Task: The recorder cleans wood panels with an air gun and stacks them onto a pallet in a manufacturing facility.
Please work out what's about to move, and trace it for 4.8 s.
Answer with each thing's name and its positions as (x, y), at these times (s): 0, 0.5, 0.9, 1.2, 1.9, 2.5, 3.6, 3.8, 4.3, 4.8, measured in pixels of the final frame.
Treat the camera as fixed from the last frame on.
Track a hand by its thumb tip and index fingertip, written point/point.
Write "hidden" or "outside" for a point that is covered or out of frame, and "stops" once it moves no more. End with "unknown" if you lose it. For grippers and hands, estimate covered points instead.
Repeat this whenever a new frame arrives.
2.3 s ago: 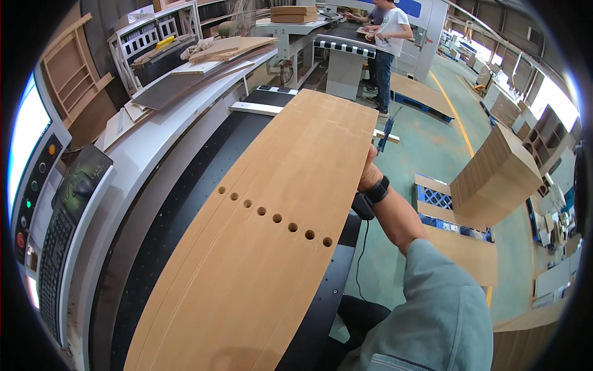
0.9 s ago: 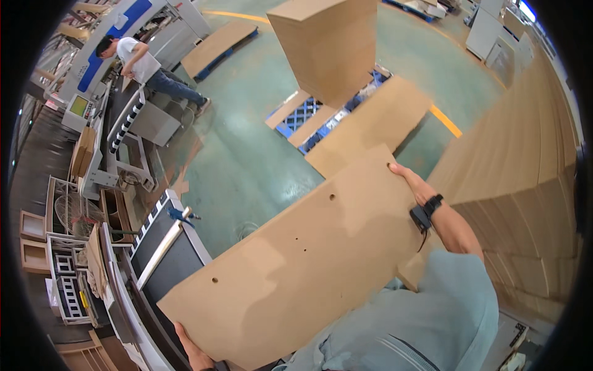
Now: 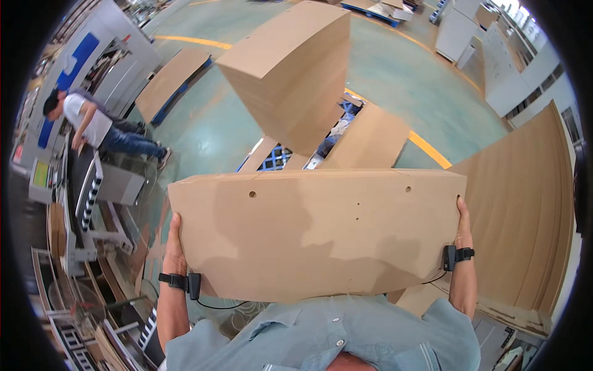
bundle of drilled wood panels: (318, 234) (349, 132) (323, 77) (308, 56) (294, 36) (275, 35) (284, 32) (286, 31) (292, 33) (295, 23)
left hand: (176, 213)/(195, 208) (207, 112)/(220, 127) (210, 80)/(223, 93) (209, 76)/(220, 90) (199, 81)/(214, 93) (195, 82)/(209, 88) (206, 77)/(218, 83) (208, 75)/(221, 81) (213, 79)/(225, 89) (198, 93)/(210, 105)
right hand: (459, 197)/(446, 194) (456, 124)/(447, 133) (434, 53)/(423, 64) (401, 19)/(394, 31) outside/(340, 8) outside/(311, 2) outside/(317, 2) outside/(319, 2) outside/(322, 5) outside/(329, 2)

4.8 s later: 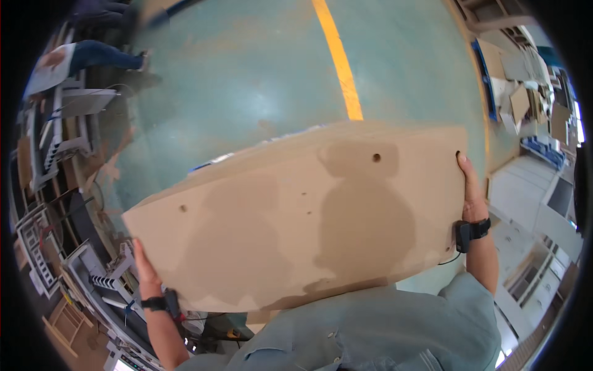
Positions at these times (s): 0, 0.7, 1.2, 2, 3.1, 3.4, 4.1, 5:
bundle of drilled wood panels: (306, 227) (335, 275) (299, 233) (284, 218) (323, 235) (280, 202) (291, 211) (298, 210)
left hand: (134, 239)/(150, 227) (124, 264)/(139, 255) (144, 256)/(157, 248) (150, 243)/(168, 234) (262, 347)/(247, 355) (350, 261)/(331, 248) (389, 216)/(367, 226) (389, 219)/(381, 228)
right hand: (462, 152)/(445, 150) (474, 176)/(455, 176) (471, 170)/(449, 165) (456, 154)/(441, 154) (435, 128)/(405, 120) (399, 115)/(369, 112) (398, 165)/(375, 127) (385, 130)/(374, 116)

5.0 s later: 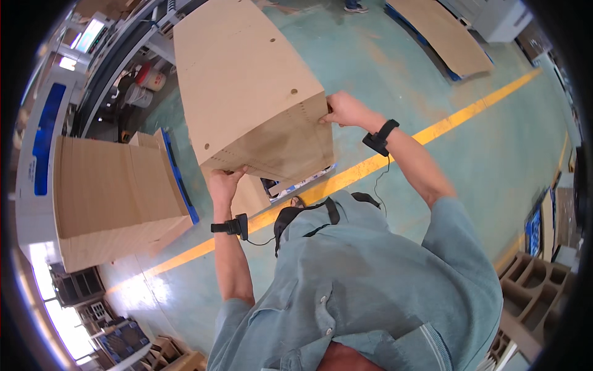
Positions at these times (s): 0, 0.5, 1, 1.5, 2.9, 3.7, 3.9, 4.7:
bundle of drilled wood panels: (246, 79) (253, 76) (251, 79) (250, 75) (232, 75) (226, 69) stops
left hand: (245, 167)/(236, 168) (244, 168)/(237, 167) (243, 170)/(240, 165) (244, 169)/(239, 165) (239, 188)/(235, 187) (355, 109)/(351, 111) (336, 63)/(332, 65) (269, 16)/(265, 29)
right hand: (322, 125)/(331, 115) (333, 118)/(335, 113) (336, 117)/(339, 114) (338, 112)/(343, 111) (338, 134)/(337, 129) (337, 44)/(335, 46) (324, 33)/(323, 37) (216, 21)/(220, 25)

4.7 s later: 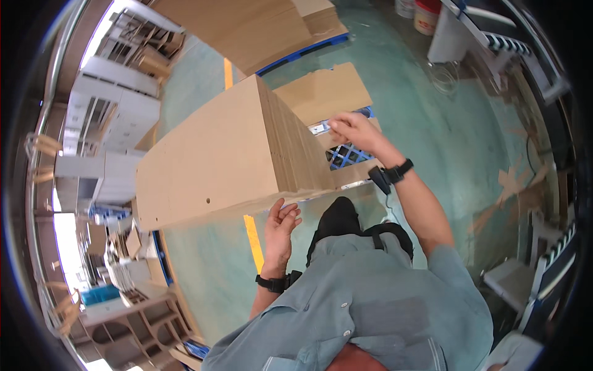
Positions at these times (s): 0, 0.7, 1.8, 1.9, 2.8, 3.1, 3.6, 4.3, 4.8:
bundle of drilled wood panels: (208, 158) (223, 170) (231, 162) (232, 163) (230, 165) (225, 161) (224, 152) (212, 109) (212, 109)
left hand: (292, 211)/(284, 199) (284, 223)/(285, 216) (272, 208)/(270, 207) (271, 206)/(269, 204) (254, 222)/(250, 204) (254, 218)/(254, 205) (254, 198)/(242, 207) (294, 232)/(289, 224) (343, 158)/(348, 162)
right hand: (332, 125)/(331, 130) (269, 95)/(268, 105) (258, 102)/(257, 117) (257, 101)/(256, 116) (247, 104)/(247, 116) (237, 93)/(238, 109) (232, 95)/(221, 102) (279, 70)/(272, 74) (402, 61)/(399, 64)

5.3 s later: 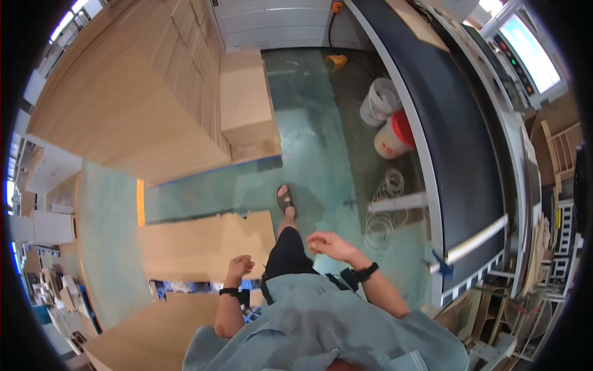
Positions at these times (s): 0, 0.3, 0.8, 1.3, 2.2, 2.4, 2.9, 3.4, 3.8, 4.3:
single wood panel with drilled holes: (417, 23) (417, 23) (417, 23) (417, 18) (410, 59) (407, 72) (445, 126) (447, 200) (472, 128) (472, 128)
left hand: (248, 256)/(251, 257) (248, 207)/(250, 211) (247, 130)/(248, 134) (284, 81)/(283, 87) (377, 49)/(375, 63) (378, 60)/(373, 73) (397, 76)/(395, 85) (445, 167)/(435, 175) (341, 96)/(340, 102) (236, 142)/(228, 144)
right hand: (314, 242)/(309, 240) (336, 165)/(335, 163) (409, 54)/(411, 56) (421, 46)/(424, 46) (391, 87)/(391, 94) (393, 96)/(390, 101) (458, 185)/(453, 192) (472, 294)/(467, 304) (451, 110)/(448, 107) (306, 108)/(306, 107)

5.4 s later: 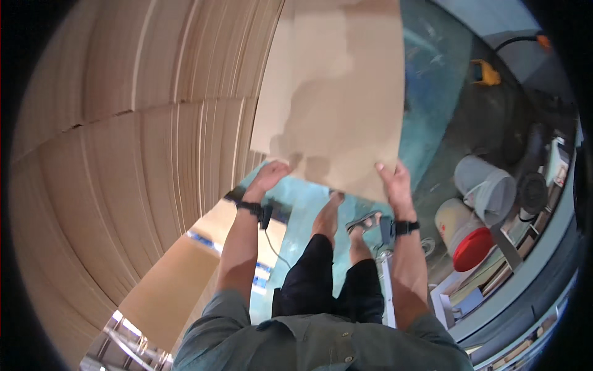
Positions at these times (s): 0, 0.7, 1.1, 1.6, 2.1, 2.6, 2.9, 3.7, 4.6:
plain wood panel: (334, 93) (525, 189) hidden hidden hidden hidden hidden hidden hidden
left hand: (294, 168)/(290, 170) (405, 122)/(416, 124) unknown
right hand: (382, 164)/(381, 157) (487, 328)/(493, 307) unknown

